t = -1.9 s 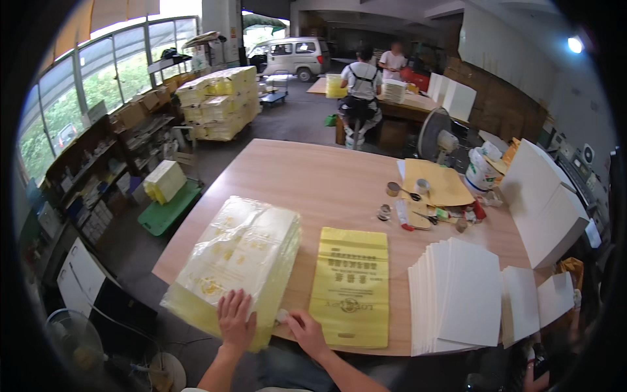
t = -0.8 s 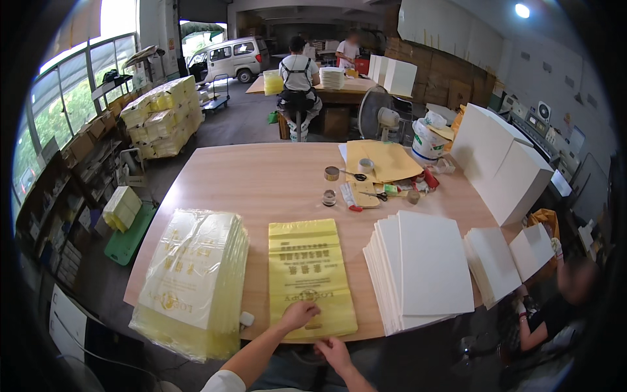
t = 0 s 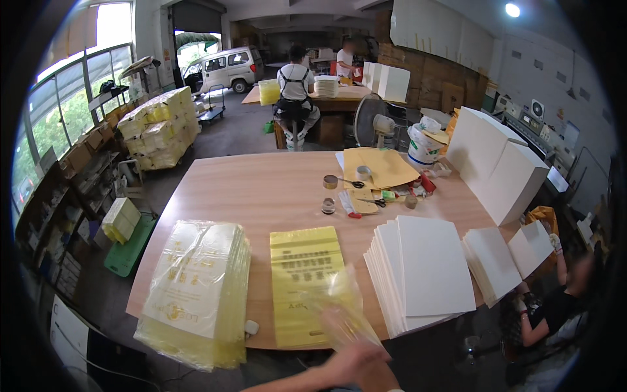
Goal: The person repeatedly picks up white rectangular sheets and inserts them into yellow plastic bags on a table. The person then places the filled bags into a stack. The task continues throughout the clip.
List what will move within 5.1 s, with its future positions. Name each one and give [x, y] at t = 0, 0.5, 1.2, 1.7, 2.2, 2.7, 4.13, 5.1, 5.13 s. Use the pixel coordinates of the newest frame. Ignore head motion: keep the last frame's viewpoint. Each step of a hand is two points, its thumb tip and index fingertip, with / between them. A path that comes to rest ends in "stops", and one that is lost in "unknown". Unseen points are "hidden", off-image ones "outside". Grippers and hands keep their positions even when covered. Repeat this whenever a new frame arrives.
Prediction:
yellow plastic bag: [338, 309] [331, 275] [319, 278] [315, 287] [297, 286] [317, 282] [325, 331] [222, 298] [211, 292]
white rectangular sheet: [435, 266] [435, 266] [437, 263] [381, 331] [334, 313] [331, 380] [326, 333] [227, 291] [215, 283]
left hand: [380, 361]/[385, 356] [357, 336]/[358, 331] [356, 326]/[355, 335] [350, 327]/[357, 328] [327, 322]/[327, 327] [279, 273]/[311, 285] [285, 365]/[283, 346] [132, 349]/[128, 341] [130, 347]/[125, 342]
right hand: [320, 307]/[318, 296] [326, 320]/[324, 311] [418, 309]/[422, 307] [446, 346]/[425, 351] [347, 349]/[357, 326] outside/[356, 375] [356, 371]/[352, 361] [259, 327]/[254, 326] [245, 320]/[242, 322]

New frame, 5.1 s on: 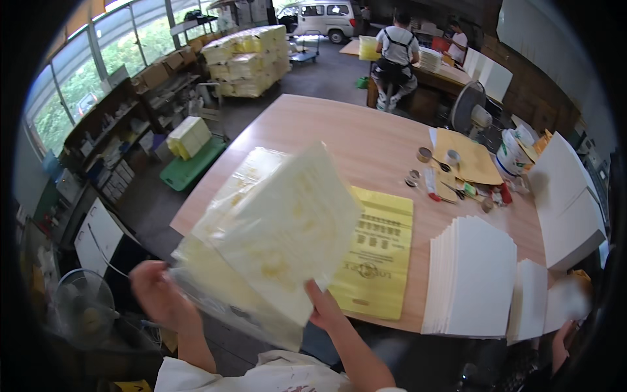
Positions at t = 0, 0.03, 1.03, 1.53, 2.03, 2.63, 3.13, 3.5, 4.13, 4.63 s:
yellow plastic bag: [279, 240] [270, 231] [250, 215] stops
white rectangular sheet: [286, 233] [277, 223] [253, 211] stops
yellow plastic bag: [372, 252] [372, 252] [372, 252] [380, 249] [379, 249] [397, 256] [397, 257] [398, 258] [359, 250] [355, 247]
white rectangular sheet: [482, 277] [482, 277] [482, 277] [482, 277] [482, 277] [482, 277] [482, 277] [470, 283] [413, 269] [402, 273]
left hand: [165, 277]/[163, 268] [162, 276]/[159, 269] [360, 307]/[362, 295] [370, 278]/[367, 281] [384, 294]/[385, 297] [397, 329]/[401, 321] [394, 322]/[385, 319] [422, 288]/[430, 302] [398, 303]/[385, 292] [395, 296]/[386, 294]
right hand: [306, 279]/[301, 276] [295, 269]/[290, 269] [358, 348]/[356, 348] [361, 298]/[358, 298] [377, 308]/[381, 302] [373, 304]/[373, 297] [446, 333]/[460, 326] [438, 336]/[445, 333] [377, 322]/[411, 297] [394, 327]/[418, 301]

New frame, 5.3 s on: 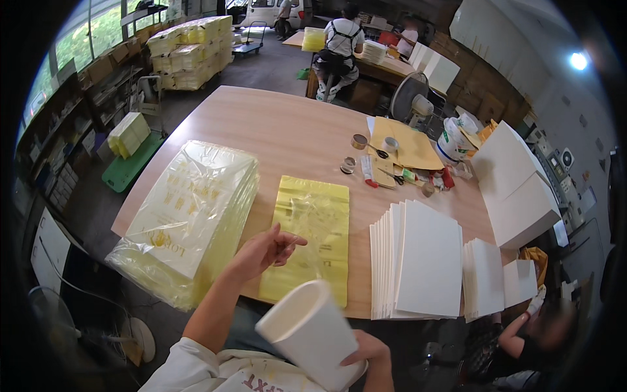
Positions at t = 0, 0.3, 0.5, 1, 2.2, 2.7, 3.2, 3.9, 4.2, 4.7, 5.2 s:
yellow plastic bag: [313, 233] [314, 233] [310, 238] [301, 275] [309, 309] [198, 224] [187, 206] stops
white rectangular sheet: [312, 335] [303, 313] [306, 317] [296, 292] [309, 309] [202, 217] [189, 201] stops
yellow plastic bag: [308, 240] [308, 240] [308, 240] [308, 240] [308, 240] [308, 240] [308, 240] [308, 240] [306, 241] [310, 237] [324, 287]
left hand: [277, 226]/[301, 244] [308, 289]/[309, 293] [315, 299]/[318, 299] [303, 315]/[300, 314] [248, 372]/[264, 353] [115, 286]/[119, 277] [197, 270]/[196, 252] [309, 299]/[304, 292] [306, 295]/[302, 290] [301, 255]/[300, 262] [343, 339]/[350, 333]
right hand: [341, 360]/[328, 336] [314, 303]/[301, 300] [311, 315]/[295, 313] [323, 336]/[320, 333] [326, 388]/[331, 379] [247, 248]/[235, 248] [221, 254]/[219, 249] [328, 315]/[327, 313] [306, 316]/[306, 313] [316, 276]/[314, 280] [305, 275]/[309, 271]

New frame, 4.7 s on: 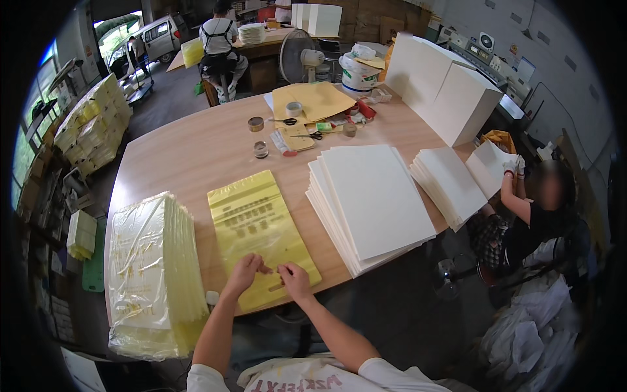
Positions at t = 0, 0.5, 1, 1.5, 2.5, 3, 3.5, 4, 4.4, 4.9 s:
yellow plastic bag: [258, 235] [284, 274] [263, 239] [264, 240] [243, 234] [227, 237] [238, 232] [263, 284] [278, 285] [273, 301]
white rectangular sheet: [377, 201] [377, 201] [377, 201] [377, 201] [285, 258] [301, 296] [276, 288] [274, 301] [283, 297] [275, 302]
left hand: [258, 255]/[261, 262] [326, 316]/[330, 306] [307, 286]/[307, 282] [322, 282]/[318, 282] [287, 279]/[279, 275] [220, 240]/[245, 242] [267, 287]/[270, 289] [299, 332]/[292, 332] [255, 315]/[256, 296] [267, 368]/[270, 348]
right hand: [282, 267]/[284, 271] [273, 271]/[275, 265] [292, 290]/[292, 283] [365, 261]/[372, 251] [278, 306]/[299, 274] [338, 326]/[321, 309] [290, 296]/[275, 299] [327, 320]/[327, 310] [321, 305]/[317, 297] [352, 343]/[352, 334]

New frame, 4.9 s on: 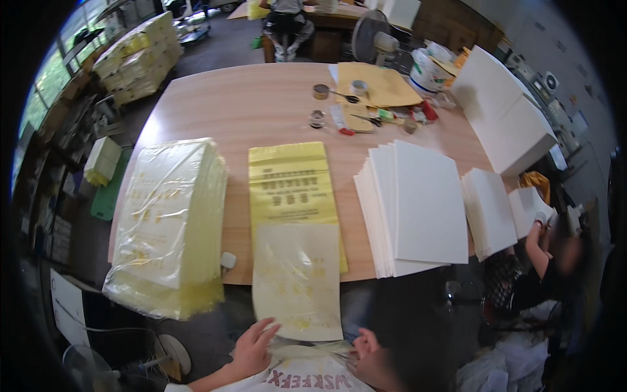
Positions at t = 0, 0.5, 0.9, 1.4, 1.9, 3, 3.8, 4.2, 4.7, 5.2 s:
yellow plastic bag: [297, 282] [153, 220] [152, 211] [155, 216] stops
white rectangular sheet: [297, 282] [157, 207] [153, 206] [156, 212] stops
yellow plastic bag: [293, 204] [293, 204] [293, 204] [293, 204] [294, 209] [310, 239] [313, 218] [302, 211] [293, 214] [278, 214]
white rectangular sheet: [430, 203] [430, 203] [430, 203] [430, 203] [430, 203] [430, 203] [428, 216] [359, 270] [326, 259] [313, 289]
left hand: [266, 346]/[277, 328] [105, 329]/[105, 326] [188, 267]/[175, 248] [284, 268]/[282, 255] [306, 248]/[301, 247] [353, 307]/[355, 303] [367, 232]/[376, 246] [324, 264]/[329, 264] [314, 263]/[315, 263] [243, 214]/[257, 231]
right hand: [355, 340]/[357, 331] [200, 236]/[197, 240] [175, 233]/[186, 242] [320, 299]/[320, 299] [301, 257]/[301, 258] [307, 259]/[305, 248] [397, 267]/[404, 266] [406, 297]/[395, 295] [328, 295]/[331, 270] [334, 300]/[318, 292]

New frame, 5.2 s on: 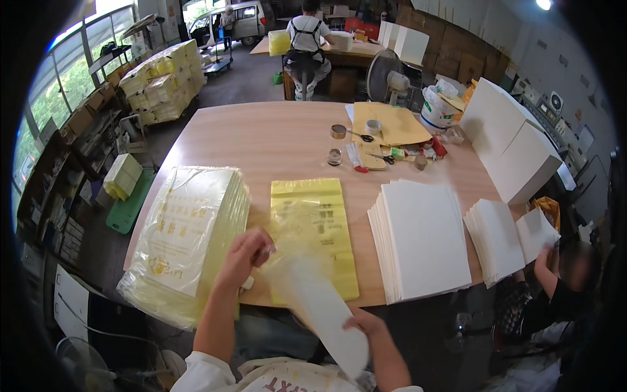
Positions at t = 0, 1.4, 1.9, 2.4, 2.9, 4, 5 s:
yellow plastic bag: [297, 240] [312, 297] [178, 238] [183, 232] stops
white rectangular sheet: [325, 314] [312, 296] [186, 221] [184, 227] stops
yellow plastic bag: [312, 237] [312, 237] [312, 237] [312, 237] [312, 237] [334, 270] [323, 234]
left hand: [266, 238]/[277, 254] [282, 362]/[285, 333] [119, 327]/[117, 323] [202, 290]/[196, 274] [319, 290]/[315, 284] [372, 346]/[377, 338] [363, 300]/[354, 303]
right hand: [344, 324]/[329, 317] [365, 360]/[364, 354] [220, 259]/[217, 268] [266, 295]/[262, 297] [328, 318]/[324, 319] [310, 279]/[319, 259] [404, 302]/[413, 286]

